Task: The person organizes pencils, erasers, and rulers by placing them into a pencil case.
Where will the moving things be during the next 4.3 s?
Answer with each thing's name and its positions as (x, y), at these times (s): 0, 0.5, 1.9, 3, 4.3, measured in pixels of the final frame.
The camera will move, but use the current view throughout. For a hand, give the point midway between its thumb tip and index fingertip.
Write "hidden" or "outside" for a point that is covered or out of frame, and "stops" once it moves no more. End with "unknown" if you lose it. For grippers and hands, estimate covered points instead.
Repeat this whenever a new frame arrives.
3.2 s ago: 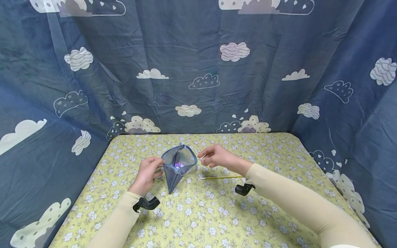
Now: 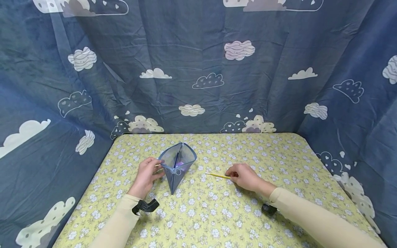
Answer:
yellow pencil: (224, 176) (225, 177) (214, 168) (197, 162) (190, 162)
left hand: (165, 162) (167, 162) (174, 161) (177, 160) (179, 160)
right hand: (233, 176) (236, 177) (217, 164) (202, 159) (194, 158)

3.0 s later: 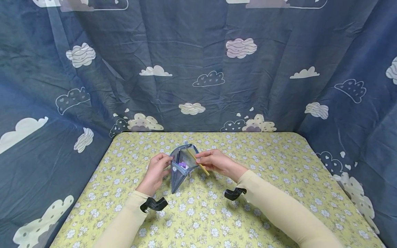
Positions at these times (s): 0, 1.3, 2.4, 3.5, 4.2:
yellow pencil: (197, 161) (190, 161) (185, 162) (181, 158) (177, 167)
right hand: (202, 158) (194, 157) (190, 158) (188, 161) (194, 155)

